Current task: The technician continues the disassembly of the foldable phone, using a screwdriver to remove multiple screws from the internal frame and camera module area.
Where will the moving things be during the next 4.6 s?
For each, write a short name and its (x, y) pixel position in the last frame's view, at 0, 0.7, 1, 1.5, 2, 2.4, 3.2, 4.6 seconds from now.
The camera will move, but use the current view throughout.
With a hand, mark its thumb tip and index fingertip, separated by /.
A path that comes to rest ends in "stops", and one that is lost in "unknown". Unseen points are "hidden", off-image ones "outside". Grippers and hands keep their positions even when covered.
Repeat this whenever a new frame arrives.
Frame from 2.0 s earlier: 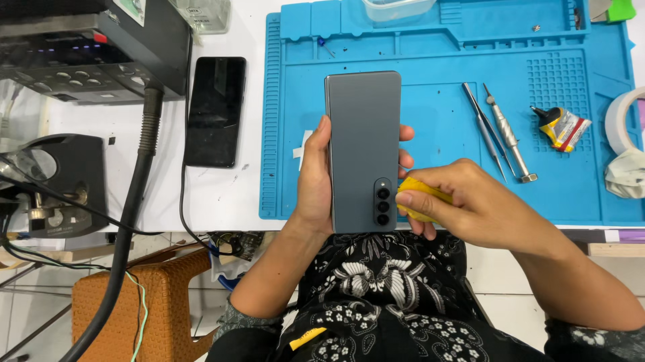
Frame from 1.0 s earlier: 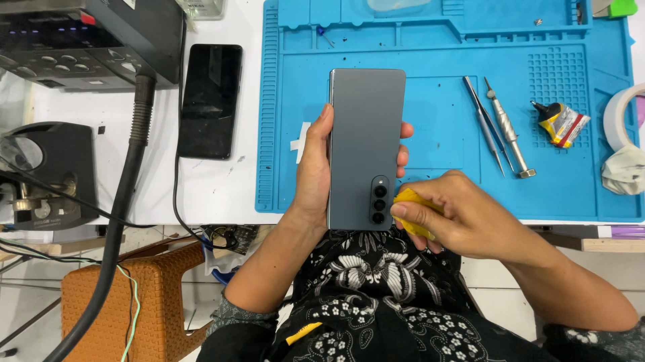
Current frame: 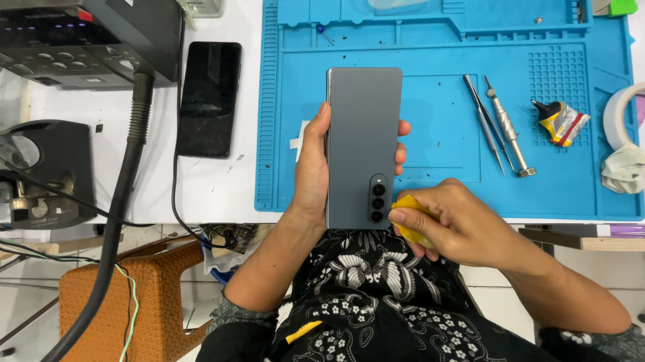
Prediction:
gray foldable phone: (363, 148) (364, 150) (360, 142) (363, 140) (370, 137) (368, 135) (341, 124) (322, 126)
gray phone back cover: (364, 148) (365, 150) (360, 142) (365, 140) (372, 137) (370, 135) (342, 124) (322, 126)
yellow plastic pry card: (412, 216) (411, 221) (417, 211) (408, 203) (414, 210) (412, 212) (412, 202) (413, 203)
left hand: (328, 109)/(397, 112) (329, 111)/(397, 115) (321, 108)/(393, 109) (328, 112)/(397, 130) (339, 109)/(404, 125) (334, 106)/(401, 126) (298, 110)/(375, 110) (274, 139)/(348, 98)
right hand: (391, 220)/(409, 248) (392, 224)/(410, 254) (402, 204)/(420, 236) (399, 200)/(413, 230) (396, 211)/(410, 237) (394, 209)/(409, 236) (401, 194)/(420, 226) (404, 188)/(399, 215)

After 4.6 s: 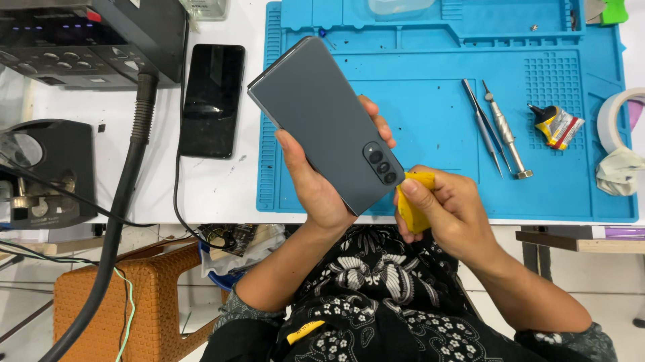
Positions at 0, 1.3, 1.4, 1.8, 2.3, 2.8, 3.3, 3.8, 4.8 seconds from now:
gray foldable phone: (328, 127) (328, 135) (333, 132) (326, 135) (324, 138) (326, 137) (320, 142) (322, 139) (318, 135)
gray phone back cover: (328, 127) (328, 137) (334, 134) (326, 137) (324, 140) (326, 139) (320, 144) (322, 141) (318, 137)
yellow plastic pry card: (415, 204) (416, 212) (423, 216) (412, 212) (410, 215) (413, 221) (405, 222) (411, 216) (401, 209)
left hand: (281, 139)/(353, 100) (282, 158)/(353, 112) (288, 149)/(373, 121) (281, 161)/(349, 112) (278, 167)/(347, 118) (278, 161)/(349, 114) (275, 177)/(343, 121) (278, 171)/(340, 117) (275, 168)/(341, 118)
right hand: (407, 188)/(401, 216) (405, 198)/(411, 229) (406, 200)/(412, 231) (405, 195)/(398, 222) (403, 197)/(397, 226) (398, 204)/(402, 236) (394, 203)/(393, 235) (392, 200)/(396, 227) (388, 198)/(385, 222)

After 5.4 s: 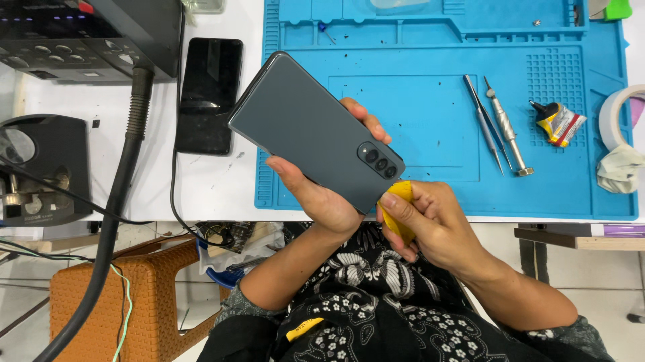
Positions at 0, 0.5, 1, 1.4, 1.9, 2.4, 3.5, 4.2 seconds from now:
gray foldable phone: (317, 133) (318, 134) (318, 134) (317, 133) (321, 131) (313, 124) (417, 140) (406, 133)
gray phone back cover: (317, 135) (318, 135) (318, 135) (317, 134) (321, 132) (313, 124) (442, 143) (448, 151)
yellow plastic pry card: (398, 214) (394, 218) (392, 219) (389, 222) (388, 226) (405, 249) (578, 133) (578, 133)
left hand: (273, 168)/(343, 116) (274, 167)/(342, 115) (275, 166)/(342, 115) (273, 167)/(343, 115) (276, 159)/(345, 114) (267, 148)/(339, 105) (425, 191)/(410, 106) (387, 190)/(398, 99)
right hand: (383, 202)/(382, 228) (379, 206)/(379, 232) (377, 210)/(377, 236) (374, 212)/(374, 237) (373, 217)/(375, 241) (384, 240)/(394, 267) (422, 188)/(465, 95) (441, 176)/(485, 86)

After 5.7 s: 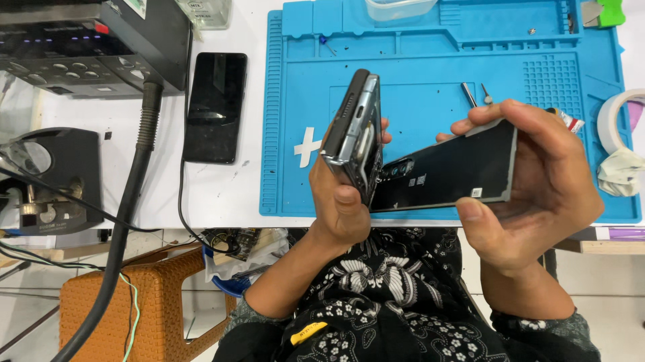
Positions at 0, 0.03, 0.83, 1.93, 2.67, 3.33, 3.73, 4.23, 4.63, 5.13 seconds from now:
gray foldable phone: (358, 139) (354, 139) (287, 146) (294, 140) (292, 156) (295, 156) (295, 157) (325, 148) (350, 143) (427, 178)
gray phone back cover: (443, 173) (445, 173) (467, 198) (516, 146) (438, 111) (397, 108) (404, 112) stops
dark wireless charging coil sheet: hidden hidden (301, 151) (301, 140) (296, 157) (297, 157) (297, 157) (326, 149) (348, 142) (425, 182)
left hand: (346, 197)/(365, 122) (343, 196)/(366, 125) (249, 196)/(313, 127) (242, 154)/(321, 116) (242, 167)/(300, 125) (243, 161)/(300, 116) (243, 163)/(302, 115) (267, 149)/(341, 108) (264, 185)/(332, 103) (320, 168)/(438, 206)
right hand: (466, 203)/(513, 115) (468, 204)/(516, 116) (448, 235)/(535, 134) (517, 204)/(450, 129) (485, 110)/(487, 108) (394, 73)/(390, 61) (408, 70)/(422, 46) (371, 237)/(371, 199) (422, 175)/(398, 143) (483, 111)/(448, 109)

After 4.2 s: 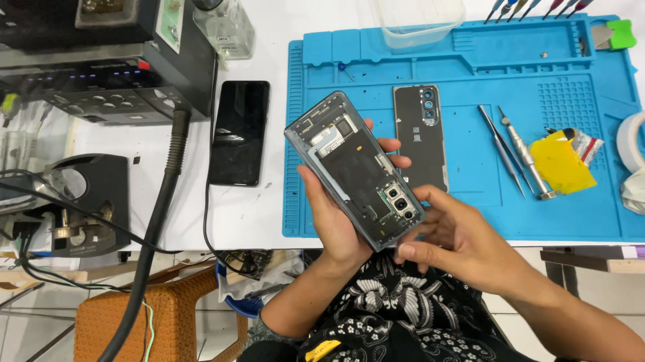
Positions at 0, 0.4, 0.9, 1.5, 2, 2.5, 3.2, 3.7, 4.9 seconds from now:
gray foldable phone: (355, 171) (381, 166) (455, 198) (416, 197) (381, 188) (392, 186) (394, 184) (396, 185) (391, 179)
silver precision screwdriver: (524, 154) (524, 154) (524, 154) (524, 154) (525, 141) (536, 124) (495, 180) (571, 161) (432, 151)
dark wireless charging coil sheet: (356, 172) (379, 165) (454, 202) (417, 207) (384, 195) (395, 198) stops
left hand: (299, 173)/(369, 133) (302, 209)/(362, 129) (352, 191)/(467, 225) (381, 165)/(458, 182) (344, 163)/(401, 151) (359, 164)/(415, 153) (365, 159)/(422, 157) (367, 161)/(423, 156) (364, 173)/(406, 157)
right hand: (401, 257)/(398, 219) (453, 196)/(424, 164) (508, 133)/(471, 131) (601, 128)/(577, 128) (537, 158)/(535, 160) (543, 144)/(559, 143) (517, 200)/(511, 186) (633, 151)/(613, 144) (412, 148)/(414, 169)

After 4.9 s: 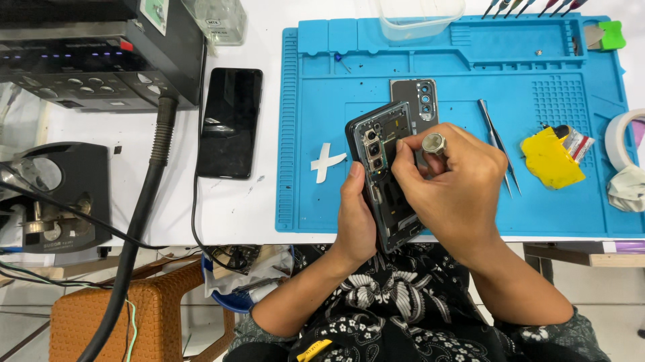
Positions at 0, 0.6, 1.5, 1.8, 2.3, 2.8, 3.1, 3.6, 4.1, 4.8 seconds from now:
gray foldable phone: (386, 175) (384, 176) (379, 177) (378, 176) (383, 177) (377, 176) (381, 179) (387, 181) (369, 174) (380, 177)
silver precision screwdriver: (432, 147) (462, 145) (429, 227) (449, 230) (464, 226) (434, 251) (427, 239) (437, 212) (567, 101) (513, 60)
dark wireless charging coil sheet: (393, 196) (396, 186) (404, 193) (408, 182) (433, 166) (410, 193) (413, 197) (418, 168) (502, 135) (466, 118)
left hand: (359, 168)/(402, 153) (353, 172)/(400, 158) (344, 169)/(410, 152) (343, 169)/(411, 150) (347, 168)/(405, 151) (342, 171)/(415, 154) (349, 176)/(407, 155) (360, 178)/(404, 159) (330, 166)/(384, 141) (343, 166)/(395, 143)
right hand: (410, 143)/(411, 165) (422, 142)/(420, 150) (400, 217)/(411, 190) (429, 206)/(422, 191) (467, 180)/(463, 173) (412, 214)/(415, 192) (404, 201)/(412, 180) (430, 164)/(425, 169) (505, 110)/(513, 109) (486, 68)/(495, 73)

